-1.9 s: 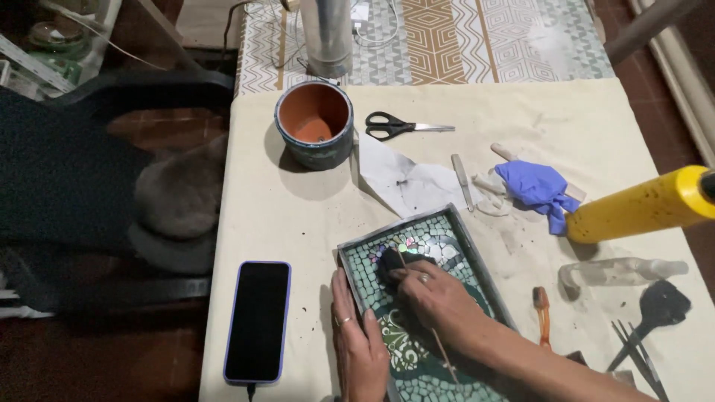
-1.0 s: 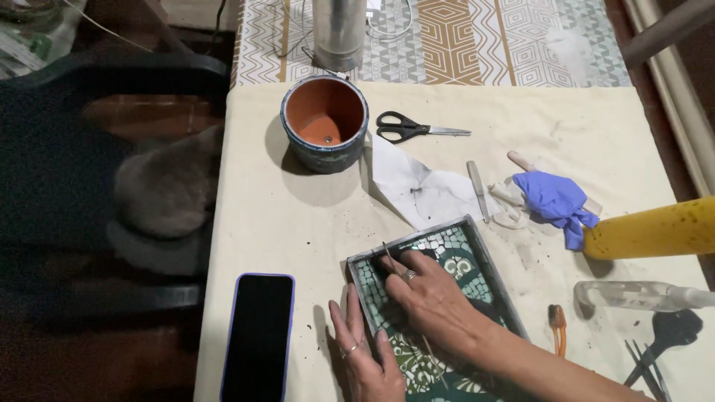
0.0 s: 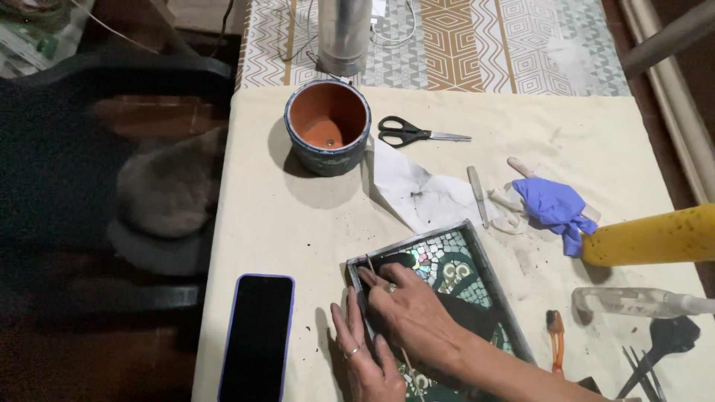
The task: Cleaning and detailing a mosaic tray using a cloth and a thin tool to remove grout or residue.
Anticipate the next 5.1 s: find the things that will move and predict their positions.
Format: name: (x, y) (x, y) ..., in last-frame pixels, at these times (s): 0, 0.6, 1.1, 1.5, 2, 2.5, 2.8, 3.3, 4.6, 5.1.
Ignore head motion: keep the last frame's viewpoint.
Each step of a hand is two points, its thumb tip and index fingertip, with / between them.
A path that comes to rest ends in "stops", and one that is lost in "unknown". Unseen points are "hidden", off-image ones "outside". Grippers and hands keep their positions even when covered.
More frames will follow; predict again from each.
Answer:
black cloth: (467, 314) (481, 326) (480, 317) (406, 280) (504, 340) (479, 379) stops
thin wooden stick: (394, 329) (409, 331) (425, 343) (443, 354) (489, 364) (461, 330) (458, 320) (454, 314) (460, 327) (454, 329)
left hand: (385, 342)/(335, 307) (384, 350)/(338, 313) (386, 352)/(331, 315) (378, 354)/(329, 312) (378, 347)/(329, 311) (390, 351)/(332, 311) stops
right hand: (375, 314)/(390, 309) (390, 328)/(393, 306) (401, 332)/(412, 323) (413, 334)/(422, 327) outside/(469, 387) (420, 296)/(407, 280) (404, 303)/(409, 307) (402, 299)/(413, 309) (406, 315)/(425, 320) (403, 321)/(414, 324)

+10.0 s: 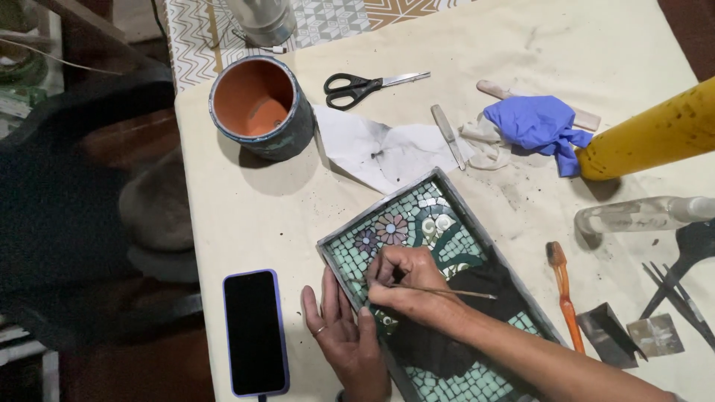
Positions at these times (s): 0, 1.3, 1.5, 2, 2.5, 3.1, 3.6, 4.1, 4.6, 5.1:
right hand: (373, 291)/(383, 291) (375, 288)/(391, 289) (374, 289)/(389, 291) (375, 287)/(389, 291) (375, 285)/(394, 290) (375, 288)/(395, 290) (372, 285)/(391, 289) (374, 290)/(393, 292) (375, 291)/(398, 291) (365, 278)/(370, 282)

